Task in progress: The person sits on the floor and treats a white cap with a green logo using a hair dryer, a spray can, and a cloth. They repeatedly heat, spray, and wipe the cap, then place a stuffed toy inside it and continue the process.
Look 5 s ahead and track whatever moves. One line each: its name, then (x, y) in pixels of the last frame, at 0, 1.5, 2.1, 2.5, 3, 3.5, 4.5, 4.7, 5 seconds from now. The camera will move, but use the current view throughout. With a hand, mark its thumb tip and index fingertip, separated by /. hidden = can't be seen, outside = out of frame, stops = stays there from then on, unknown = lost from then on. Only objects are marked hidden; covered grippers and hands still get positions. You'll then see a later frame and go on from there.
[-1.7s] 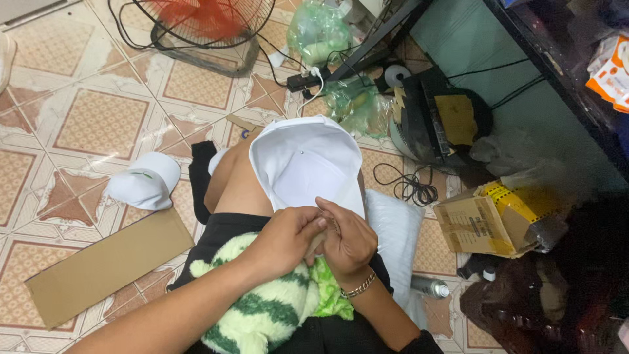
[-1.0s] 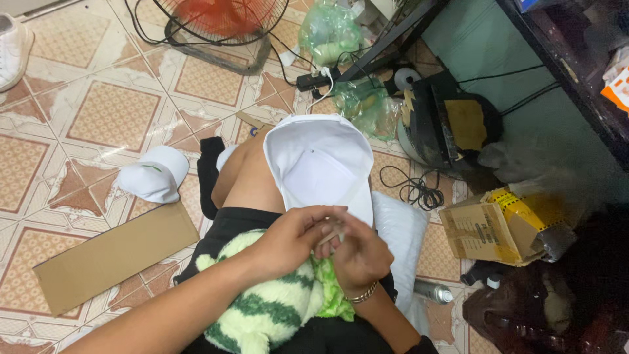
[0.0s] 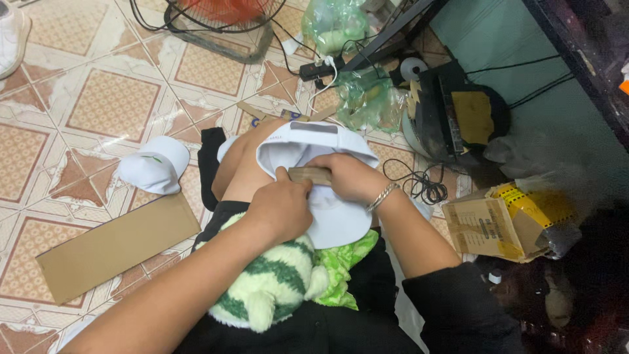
white cap with green sprout logo: (319, 182) (322, 195) (324, 195) (321, 191) (334, 184) (327, 184) (321, 206) stops
small cardboard strip: (310, 176) (316, 208) (319, 204) (321, 202) (323, 198) (317, 197) (317, 200) (317, 202) hidden
left hand: (300, 208)/(306, 190) (292, 222)/(300, 193) (299, 196)/(298, 195) (301, 206)/(274, 215) (299, 191)/(294, 151) (283, 172)/(300, 159) (273, 208)/(301, 194) (281, 216)/(303, 199) (330, 219)/(320, 198)
right hand: (325, 180)/(307, 170) (321, 205)/(330, 210) (318, 216)/(326, 211) (322, 212)/(336, 197) (339, 205)/(382, 180) (355, 173)/(359, 170) (362, 179)/(357, 164) (359, 184)/(362, 163) (372, 182)/(365, 170)

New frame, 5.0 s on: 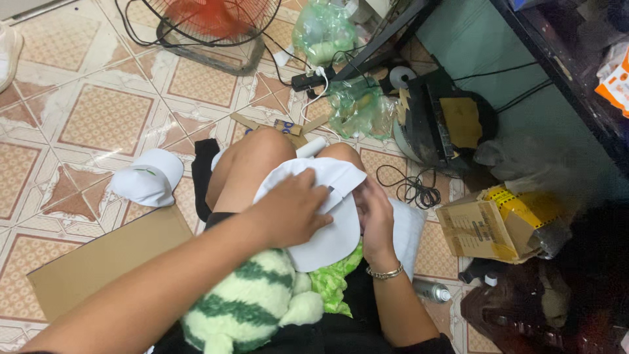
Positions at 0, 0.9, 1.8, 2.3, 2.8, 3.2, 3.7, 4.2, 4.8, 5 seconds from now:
white cap with green sprout logo: (322, 211) (354, 192) (318, 192) (317, 188) (279, 180) (293, 190) (245, 182) (299, 207) (303, 181) (300, 180)
silver spray can: (430, 290) (430, 290) (430, 290) (430, 290) (430, 290) (443, 294) (494, 260) (430, 286) (407, 242) (374, 236)
left hand: (328, 224)/(318, 205) (307, 238)/(336, 207) (253, 150)/(299, 152) (266, 148)/(305, 147) (234, 153)/(262, 147) (291, 213)/(295, 178) (230, 181)/(235, 174) (294, 252)/(298, 193) (281, 205)/(293, 162) (271, 205)/(291, 169)
right hand: (368, 188)/(362, 176) (315, 232)/(331, 209) (378, 169)/(344, 154) (374, 167)/(344, 153) (391, 223)/(394, 217) (431, 283)/(466, 309) (526, 283)/(546, 284) (466, 287)/(460, 230) (378, 230)/(416, 196) (356, 229)/(379, 188)

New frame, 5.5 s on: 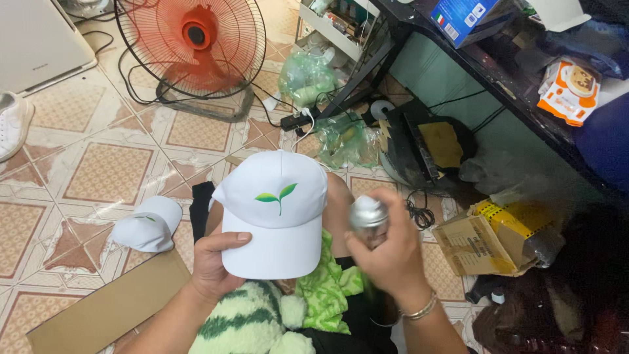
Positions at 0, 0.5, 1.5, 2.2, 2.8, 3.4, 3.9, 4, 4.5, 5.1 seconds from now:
white cap with green sprout logo: (273, 211) (275, 218) (271, 203) (175, 128) (150, 174) (169, 184) stops
white cap with green sprout logo: hidden hidden hidden hidden (233, 197) (233, 197) (236, 201) (238, 202) (250, 206) (307, 137)
watermelon plush toy: (246, 323) (246, 323) (246, 323) (246, 323) (246, 323) (246, 323) (246, 323) (246, 323) (246, 323) (210, 131)
silver spray can: (374, 251) (355, 237) (330, 255) (411, 199) (362, 179) stops
left hand: (245, 238)/(264, 203) (257, 253)/(268, 204) (274, 235)/(272, 199) (174, 150)/(164, 125) (162, 176)/(156, 175) (183, 187)/(162, 208) (246, 190)/(224, 182) (245, 193)/(225, 180) (235, 164)/(231, 171) (207, 140)/(192, 155)
right hand: (340, 241)/(359, 202) (340, 241)/(348, 198) (316, 256)/(324, 215) (396, 176)/(430, 158) (352, 162)/(377, 159) (355, 167)/(384, 162) (280, 172)/(276, 165) (273, 174)/(268, 167) (268, 190)/(269, 188) (335, 132)/(336, 133)

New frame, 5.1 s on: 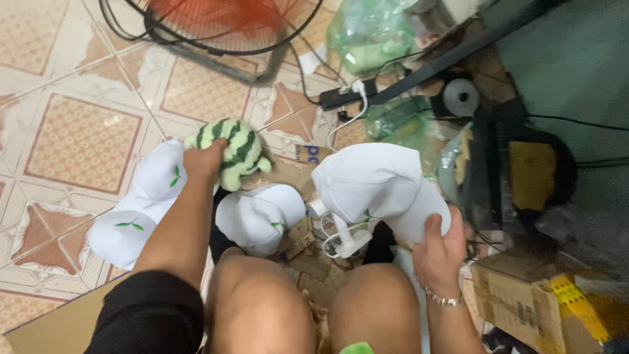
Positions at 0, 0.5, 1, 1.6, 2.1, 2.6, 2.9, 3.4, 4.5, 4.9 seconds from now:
white cap with green sprout logo: (378, 189) (498, 343) outside outside outside outside outside outside outside outside
watermelon plush toy: (231, 150) hidden hidden outside outside hidden hidden hidden hidden hidden
green cloth: (356, 348) (356, 348) (356, 348) (356, 348) (356, 348) (356, 348) (356, 348) (356, 348) (334, 313) outside
left hand: (223, 139)/(201, 151) (115, 332)/(145, 271) outside outside outside outside outside outside outside outside
right hand: (436, 216)/(432, 206) outside outside outside outside outside outside outside outside outside

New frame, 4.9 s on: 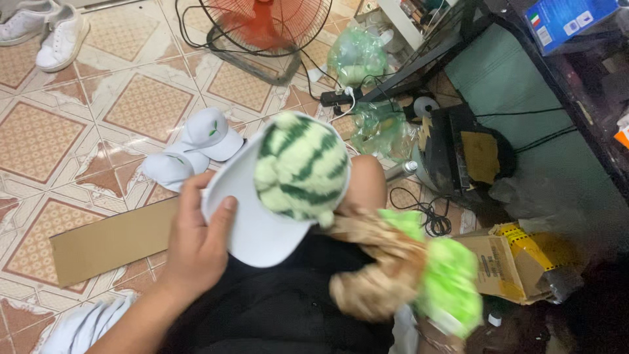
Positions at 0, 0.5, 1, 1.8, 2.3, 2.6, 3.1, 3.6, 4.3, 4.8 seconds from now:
white cap with green sprout logo: (270, 197) (288, 252) (285, 253) (283, 254) (294, 228) (332, 242) (290, 219) (288, 221) (292, 245) (306, 223)
green cloth: (442, 275) (322, 222) (317, 216) (305, 226) (321, 211) (370, 210) (330, 214) (326, 223) (316, 204) (338, 204)
brown floral cloth: (378, 265) (332, 252) (346, 234) (344, 236) (352, 229) (353, 231) (354, 234) (353, 243) (351, 220) (358, 215)
left hand: (229, 199)/(222, 181) (276, 235)/(281, 214) (270, 241)/(280, 217) (279, 262)/(273, 291) (284, 278)/(279, 293) (350, 325)/(336, 288) (278, 271)/(275, 221) (268, 281)/(285, 221) (291, 216)/(283, 223) (316, 273)/(311, 231)
right hand: (370, 241)/(363, 232) (301, 267)/(306, 231) (302, 259)/(299, 242) (294, 281)/(295, 258) (283, 250)/(285, 243) (300, 289)/(303, 275) (298, 261)/(297, 245) (283, 252)/(279, 241) (297, 243)/(295, 219) (308, 241)/(310, 229)

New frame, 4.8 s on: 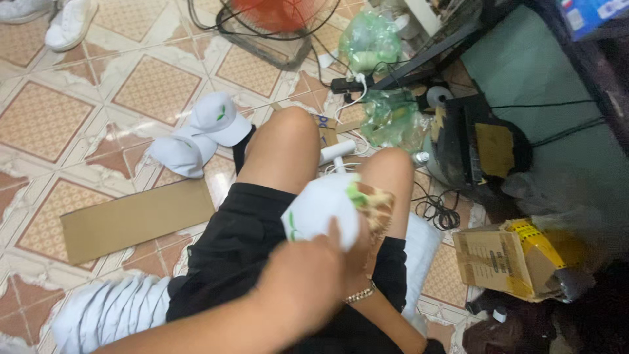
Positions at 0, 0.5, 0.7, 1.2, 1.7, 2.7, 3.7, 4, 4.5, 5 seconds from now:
white cap with green sprout logo: (322, 211) (337, 224) (335, 218) (331, 224) (315, 212) (309, 199) (354, 235) (342, 227) (339, 226) (329, 260)
green cloth: (356, 195) (367, 191) (359, 183) (360, 189) (339, 182) hidden hidden hidden hidden hidden
brown floral cloth: (375, 208) (384, 206) (381, 199) (383, 205) (369, 209) (335, 224) hidden hidden hidden hidden
left hand: (330, 264)/(328, 221) (347, 287)/(338, 216) (338, 291)/(337, 216) (335, 295)/(336, 218) (322, 272)/(319, 207) (318, 236)/(314, 190) (364, 302)/(379, 242) (325, 266)/(337, 212) (321, 267)/(337, 221) (287, 277)/(324, 259)
right hand: (322, 230)/(324, 217) (373, 235)/(348, 216) (326, 245)/(333, 216) (325, 257)/(331, 224) (305, 239)/(310, 213) (325, 254)/(329, 236) (309, 275)/(324, 241) (317, 268)/(336, 233) (306, 268)/(308, 242) (354, 264)/(402, 246)

